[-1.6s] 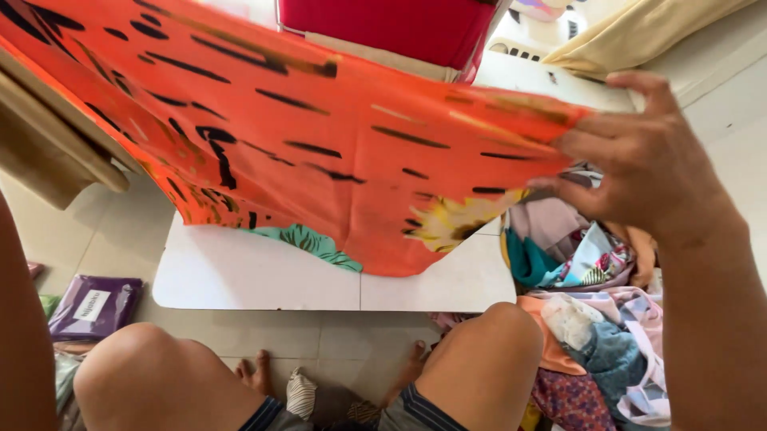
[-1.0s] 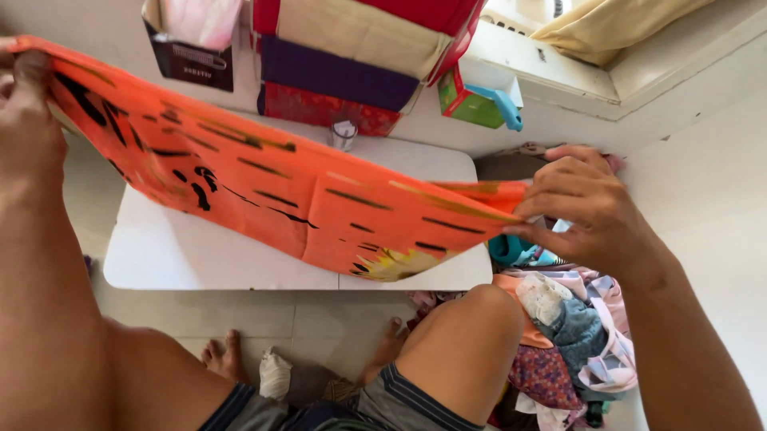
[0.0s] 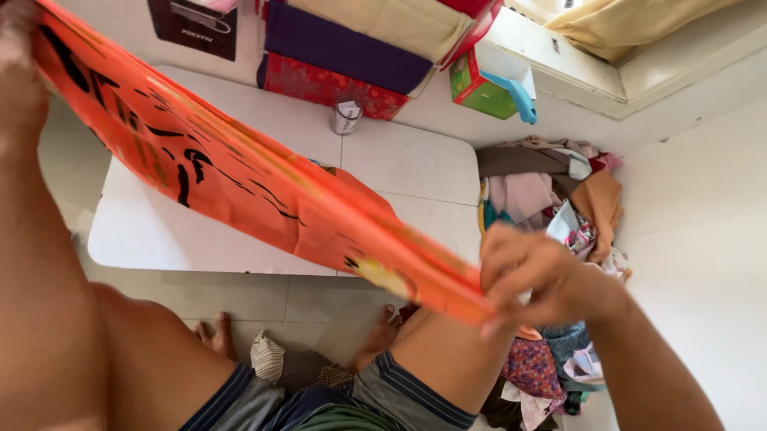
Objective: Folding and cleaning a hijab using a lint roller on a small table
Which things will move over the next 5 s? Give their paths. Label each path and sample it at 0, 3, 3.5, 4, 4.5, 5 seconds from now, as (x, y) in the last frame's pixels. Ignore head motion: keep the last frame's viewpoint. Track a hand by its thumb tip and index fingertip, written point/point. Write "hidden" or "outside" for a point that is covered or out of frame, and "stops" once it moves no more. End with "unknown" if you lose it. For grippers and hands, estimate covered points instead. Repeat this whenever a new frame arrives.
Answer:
orange floral hijab: (270, 198) (339, 258) (345, 182) (350, 114) (338, 239) (318, 220)
left hand: outside/(30, 27) (41, 178)/(54, 190) unknown
right hand: (483, 330)/(495, 312) (596, 281)/(588, 281) unknown

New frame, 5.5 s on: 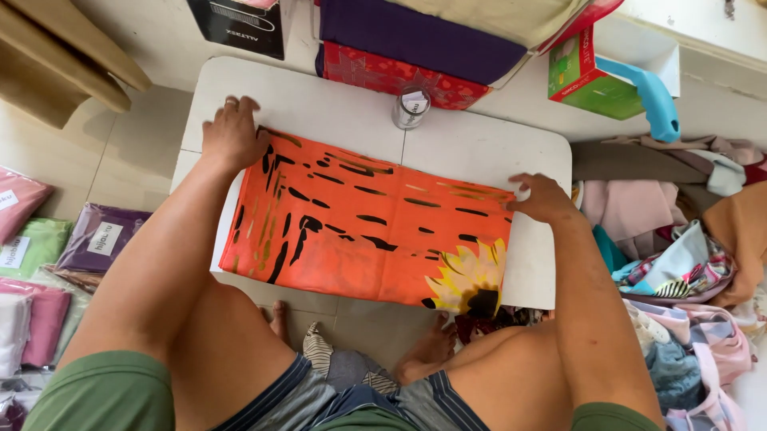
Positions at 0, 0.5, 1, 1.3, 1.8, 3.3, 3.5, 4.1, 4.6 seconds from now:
orange floral hijab: (369, 224) (373, 208) (365, 205) stops
blue lint roller: (644, 87) (644, 87) (644, 87) (644, 87) (644, 87) (508, 156) (496, 183) (483, 265) (275, 224)
left hand: (259, 132)/(258, 114) (271, 132)/(278, 123) (284, 237)/(300, 152) (280, 240)/(297, 151) (277, 192)/(276, 127) (278, 232)/(277, 209) (270, 232)/(269, 212) (246, 235)/(254, 232) (243, 195)/(238, 179)
right hand: (505, 206)/(511, 183) (507, 172)/(503, 168) (463, 257)/(467, 179) (465, 263)/(465, 182) (494, 190)/(516, 152) (499, 182)/(522, 161) (498, 208)/(518, 186) (508, 288)/(493, 265) (298, 234)/(279, 219)

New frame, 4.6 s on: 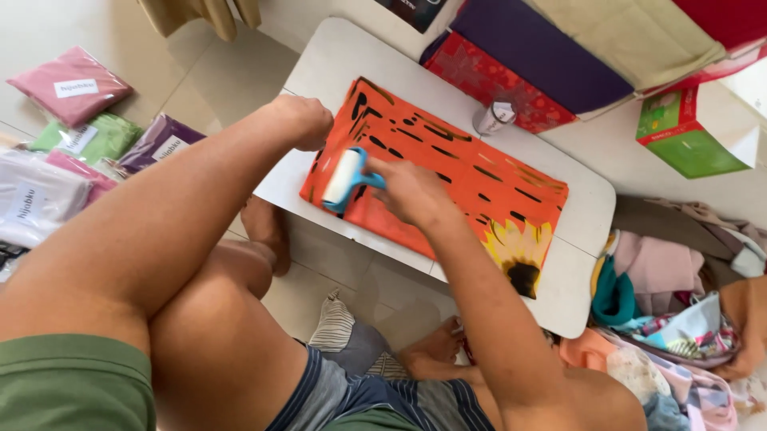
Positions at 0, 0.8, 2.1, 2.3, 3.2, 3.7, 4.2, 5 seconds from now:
blue lint roller: (357, 178) (557, 262) (441, 135) (449, 137) (566, 207) (539, 240) (545, 209) (464, 239)
left hand: (320, 148)/(317, 132) (307, 176)/(320, 179) (327, 194)/(330, 184) (332, 201)/(341, 185) (328, 190)/(337, 174) (323, 191)/(325, 188) (316, 193)/(323, 187) (305, 182)/(309, 175)
right hand: (379, 192)/(365, 174) (583, 281)/(569, 260) (455, 147)/(445, 127) (467, 143)/(455, 131) (582, 222)/(578, 205) (549, 253)/(558, 249) (549, 230)/(568, 209) (480, 253)/(471, 233)

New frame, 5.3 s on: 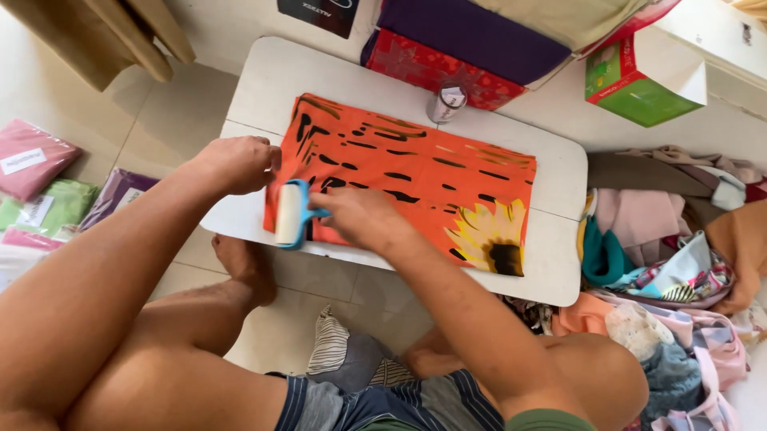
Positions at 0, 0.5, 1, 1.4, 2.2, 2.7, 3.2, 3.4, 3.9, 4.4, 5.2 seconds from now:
orange floral hijab: (401, 186) (401, 186) (401, 186) (401, 186) (401, 186) (401, 186) (401, 186) (401, 186) (401, 186) (401, 186) (419, 182)
blue lint roller: (304, 214) (489, 253) (499, 211) (337, 162) (539, 198) (367, 136) (384, 141) (490, 167) (715, 87) (679, 100) (679, 100)
left hand: (270, 180)/(272, 170) (278, 210)/(281, 197) (283, 219)/(293, 205) (276, 196)/(280, 165) (280, 207)/(281, 172) (291, 213)/(295, 182) (293, 218)/(303, 196) (292, 216)/(301, 195) (301, 215)/(305, 196) (293, 238)/(301, 227) (288, 195)/(296, 193)
right hand: (329, 222)/(308, 203) (510, 266)/(502, 246) (519, 225)/(509, 204) (356, 167)/(343, 157) (557, 213)/(551, 194) (389, 138)/(372, 129) (410, 149)/(394, 133) (512, 175)/(500, 160) (712, 132)/(733, 100) (588, 143)/(632, 124) (550, 262)/(540, 252)

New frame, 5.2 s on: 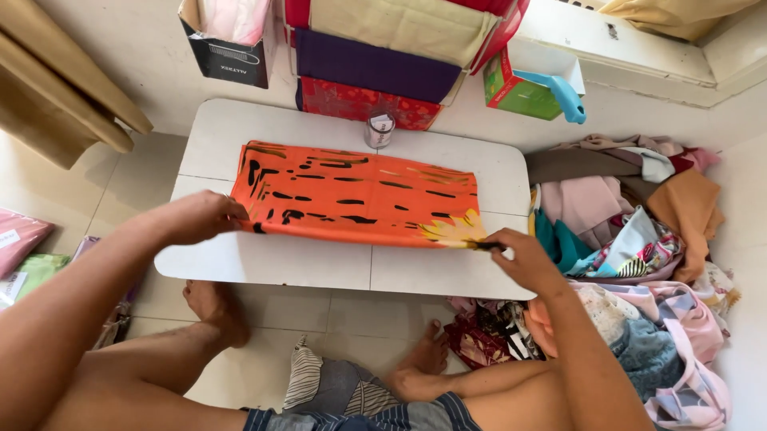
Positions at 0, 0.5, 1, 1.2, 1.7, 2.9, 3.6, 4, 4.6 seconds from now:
orange floral hijab: (360, 198) (356, 245) (359, 212) (347, 212) stops
blue lint roller: (555, 87) (555, 87) (555, 87) (555, 87) (555, 87) (576, 67) (481, 170) (478, 234) (439, 255)
left hand: (234, 225)/(244, 224) (222, 147)/(235, 152) (266, 138)/(272, 134) (287, 156)/(288, 131) (286, 257)/(287, 193) (261, 249)/(268, 214) (254, 251)/(263, 211) (256, 245)/(259, 212) (224, 272)/(243, 266)
right hand: (494, 251)/(483, 244) (533, 189)/(522, 188) (484, 173)/(487, 158) (456, 177)/(474, 146) (416, 258)/(418, 207) (577, 110)/(590, 73) (482, 186)/(493, 168) (488, 250)/(492, 234) (467, 264)/(451, 246)

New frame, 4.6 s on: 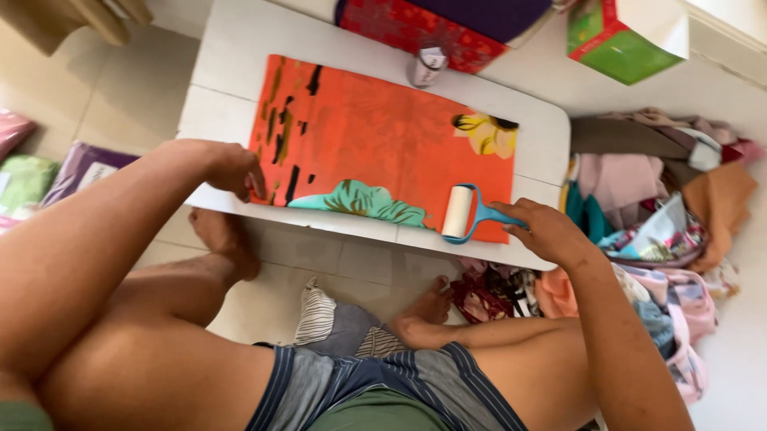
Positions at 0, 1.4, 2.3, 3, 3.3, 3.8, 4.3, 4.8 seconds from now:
blue lint roller: (476, 213) (421, 120) (323, 115) (350, 96) (494, 141) (490, 189) (502, 140) (515, 238)
left hand: (242, 200)/(262, 197) (244, 182)/(249, 168) (244, 167)/(242, 160) (247, 179)/(262, 143) (254, 174)/(261, 141) (282, 170)/(296, 128) (267, 183)/(291, 128) (261, 190)/(276, 126)
right hand: (508, 228)/(491, 206) (432, 124)/(428, 109) (332, 116)/(323, 101) (374, 101)/(361, 83) (514, 143)/(507, 128) (513, 210)/(513, 185) (510, 166)/(518, 145) (536, 259)/(527, 231)

